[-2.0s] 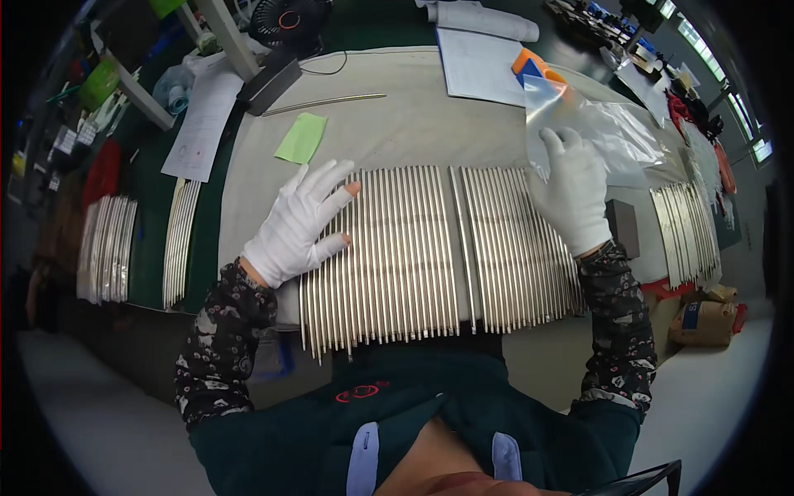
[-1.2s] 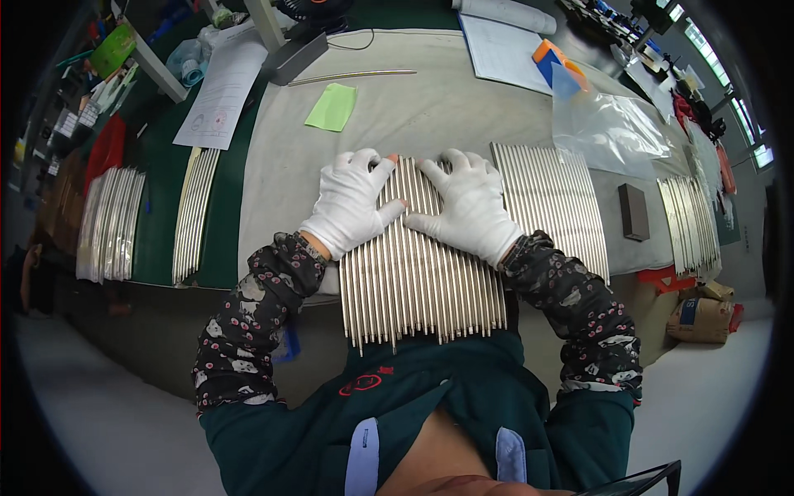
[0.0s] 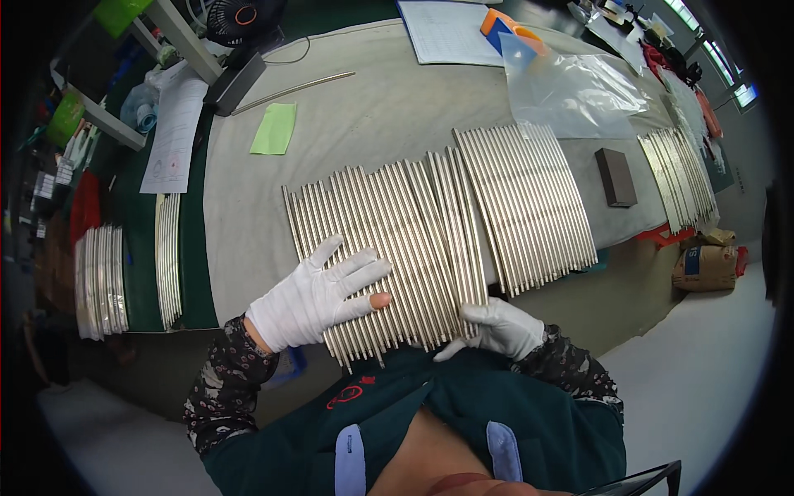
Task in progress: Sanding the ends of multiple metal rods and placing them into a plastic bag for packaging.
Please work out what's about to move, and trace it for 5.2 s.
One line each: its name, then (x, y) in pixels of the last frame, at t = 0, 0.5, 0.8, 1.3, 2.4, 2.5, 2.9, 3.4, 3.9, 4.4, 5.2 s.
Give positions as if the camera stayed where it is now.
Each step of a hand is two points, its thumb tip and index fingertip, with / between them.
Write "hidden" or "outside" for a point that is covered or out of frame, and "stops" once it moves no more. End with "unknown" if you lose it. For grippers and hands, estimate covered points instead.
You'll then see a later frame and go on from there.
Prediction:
bundle of metal rods: (391, 252) (431, 239) (386, 113) (400, 103) (408, 123) (409, 125) (407, 127) (407, 125) (406, 125) (406, 129) (404, 134)
left hand: (342, 310)/(384, 297) (477, 285)/(526, 270) (431, 116)/(408, 34) (432, 157)/(427, 114) (438, 84)/(405, 36) (436, 84)/(404, 35) (436, 85)/(406, 35) (421, 80)/(396, 41) (423, 77)/(401, 45) (418, 76)/(395, 43) (417, 81)/(407, 51)
right hand: (459, 306)/(424, 308) (493, 306)/(449, 322) (441, 42)/(423, 94) (359, 118)/(373, 56) (416, 79)/(406, 18) (414, 78)/(409, 14) (419, 68)/(421, 46) (424, 61)/(423, 44) (418, 59)/(415, 30) (412, 58)/(420, 28) (407, 60)/(400, 42)

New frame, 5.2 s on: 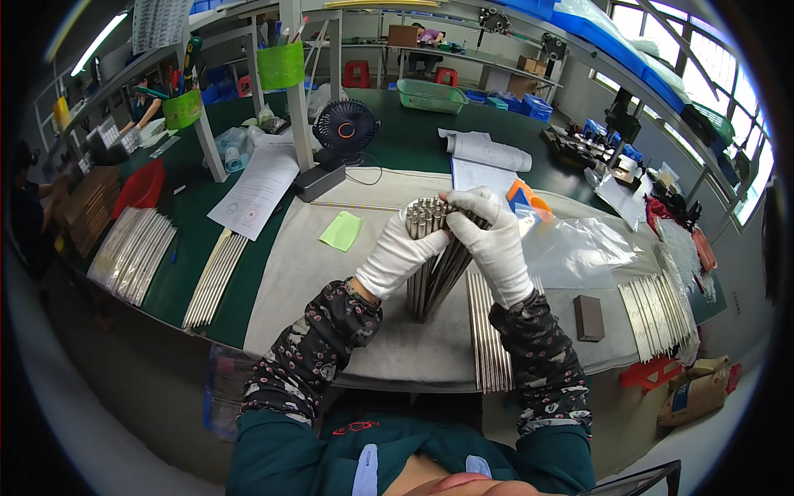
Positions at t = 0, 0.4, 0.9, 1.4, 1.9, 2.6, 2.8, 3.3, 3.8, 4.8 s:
bundle of metal rods: (434, 263) (436, 264) (436, 264) (436, 265) (436, 265) (437, 267) (437, 268) (455, 264) (427, 269) (452, 251)
dark brown sanding block: (588, 319) (588, 319) (588, 319) (588, 319) (588, 319) (588, 319) (588, 319) (588, 319) (588, 319) (485, 175)
left hand: (450, 232)/(450, 211) (454, 232)/(455, 214) (450, 233)/(454, 215) (447, 232)/(451, 217) (452, 235)/(453, 221) (456, 244)/(454, 226) (455, 255)/(451, 226) (465, 290)/(462, 248) (448, 261)/(441, 220) (479, 257)/(472, 204)
right hand: (449, 217)/(448, 205) (444, 217)/(442, 200) (454, 214)/(450, 197) (448, 215)/(448, 204) (442, 215)/(442, 203) (443, 221)/(434, 205) (439, 229)/(427, 207) (434, 263)/(456, 175) (524, 275)/(552, 242) (505, 195)/(498, 162)

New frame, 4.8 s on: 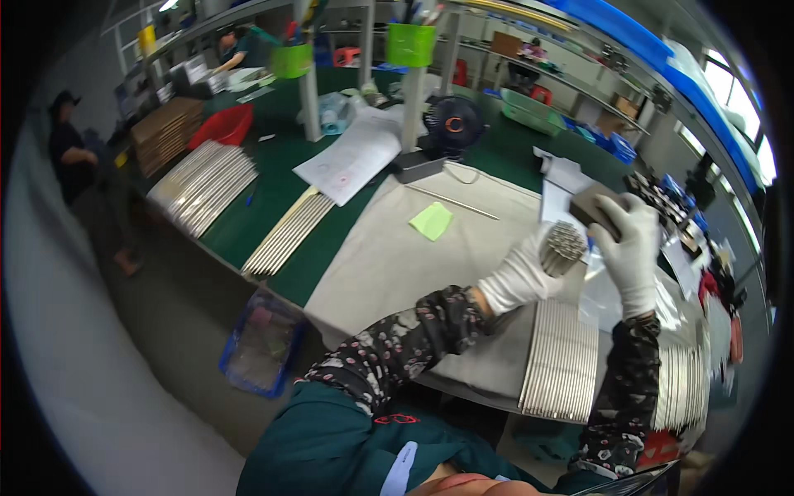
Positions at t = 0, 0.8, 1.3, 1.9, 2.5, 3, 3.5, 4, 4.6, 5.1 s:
bundle of metal rods: (542, 269) (546, 277) (532, 281) (516, 271) (511, 268) (523, 279) (529, 273) (538, 265) (522, 298) (546, 289)
dark brown sanding block: (598, 208) (616, 210) (606, 214) (631, 217) (606, 229) (624, 301) (629, 350) stops
left hand: (564, 282)/(572, 231) (582, 270)/(583, 244) (563, 273)/(566, 232) (539, 263)/(538, 238) (529, 261)/(530, 243) (548, 276)/(549, 240) (520, 320)/(523, 286) (529, 276)/(540, 233) (473, 313)/(475, 338) (575, 304)/(589, 262)
right hand: (601, 231)/(604, 199) (630, 224)/(633, 195) (599, 230)/(607, 201) (589, 222)/(602, 196) (566, 234)/(563, 208) (591, 318)/(624, 282) (523, 261)/(530, 249) (537, 266)/(534, 234) (504, 279)/(516, 264) (469, 336)/(469, 327)

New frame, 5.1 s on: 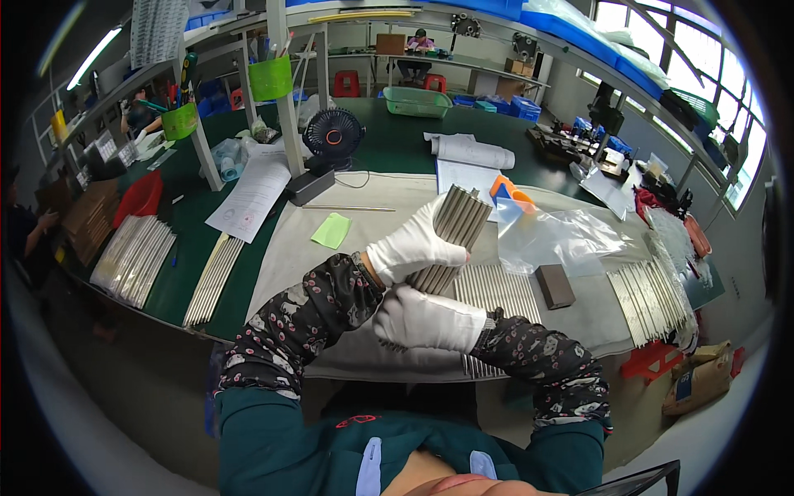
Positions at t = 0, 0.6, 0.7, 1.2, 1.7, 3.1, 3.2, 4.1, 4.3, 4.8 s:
bundle of metal rods: (440, 258) (428, 256) (430, 256) (425, 264) (425, 260) (498, 349) (496, 350) (432, 365) (426, 368) (439, 369)
dark brown sanding block: (555, 286) (556, 278) (556, 277) (440, 205) (565, 287) stops
clear plastic bag: (552, 241) (552, 241) (552, 241) (552, 241) (552, 241) (554, 242) (551, 225) (410, 286) (401, 278) (403, 278)
left hand: (469, 262)/(474, 218) (451, 258)/(450, 212) (453, 258)/(452, 211) (453, 250)/(450, 206) (446, 257)/(444, 216) (506, 234)/(507, 231) (503, 212)/(502, 208) (392, 316)/(387, 312) (389, 296)/(389, 295) (362, 313)/(364, 305)
right hand: (389, 325)/(385, 317) (529, 265)/(538, 245) (551, 276)/(577, 251) (452, 238)/(450, 185) (556, 295)/(580, 280) (495, 423)/(466, 393) (492, 423)/(466, 392) (442, 419)/(411, 398) (435, 420)/(407, 401) (442, 413)/(417, 396)

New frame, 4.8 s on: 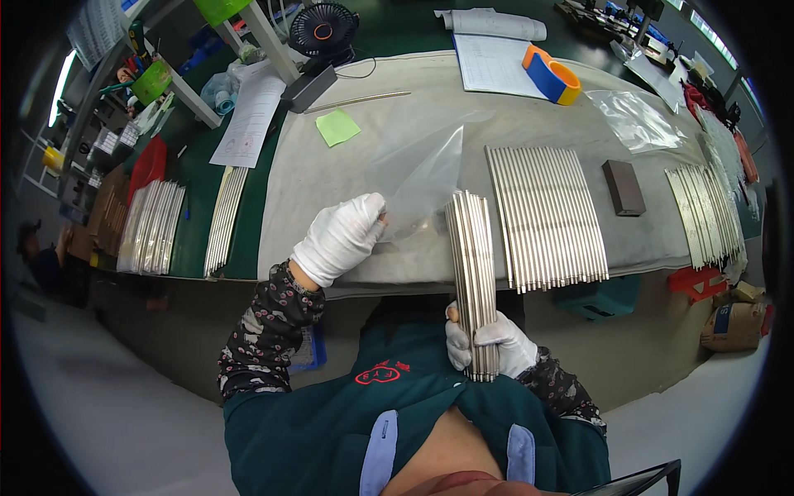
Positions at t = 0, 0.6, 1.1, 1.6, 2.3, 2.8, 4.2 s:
bundle of metal rods: (474, 283) (463, 284) (463, 291) (468, 269) (444, 193) (425, 199) (418, 183)
bundle of metal rods: (546, 217) (546, 217) (546, 217) (546, 217) (546, 217) (546, 217) (534, 232)
clear plastic bag: (416, 174) (470, 196) (455, 195) (461, 199) (430, 211) (432, 225) (430, 227)
left hand: (380, 220)/(381, 211) (441, 227)/(449, 212) (432, 226)/(427, 225) (416, 263)/(410, 264) (404, 298)/(393, 307) (395, 337)/(381, 334) (515, 273)/(564, 262)
right hand: (478, 338)/(450, 316) (477, 374)/(445, 336) (473, 363)/(441, 336) (477, 322)/(443, 302) (434, 213)/(456, 170) (423, 319)/(413, 264) (544, 289)/(509, 299)

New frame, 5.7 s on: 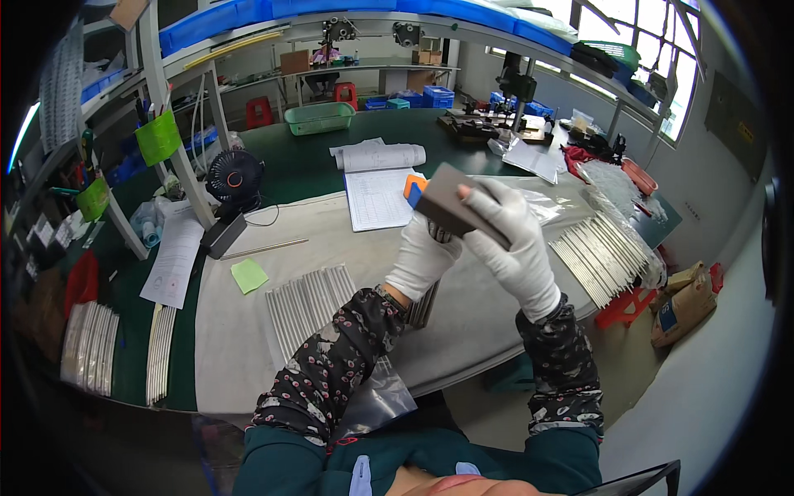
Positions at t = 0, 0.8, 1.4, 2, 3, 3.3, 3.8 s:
bundle of metal rods: (432, 273) (450, 253) (462, 285) (449, 254) (437, 250) (436, 254) (418, 237)
dark brown sanding block: (459, 206) hidden hidden (504, 275) (484, 178) (496, 271) (501, 270)
left hand: (461, 231)/(452, 207) (477, 234)/(469, 215) (431, 312)/(421, 296) (477, 254)/(472, 229) (462, 235)/(456, 208) (460, 241)/(453, 212) (438, 220)/(434, 191)
right hand: (466, 238)/(466, 192) (510, 254)/(511, 236) (460, 253)/(468, 238) (437, 308)/(423, 302) (487, 206)/(486, 175) (487, 294)/(502, 267) (414, 280)/(402, 269)

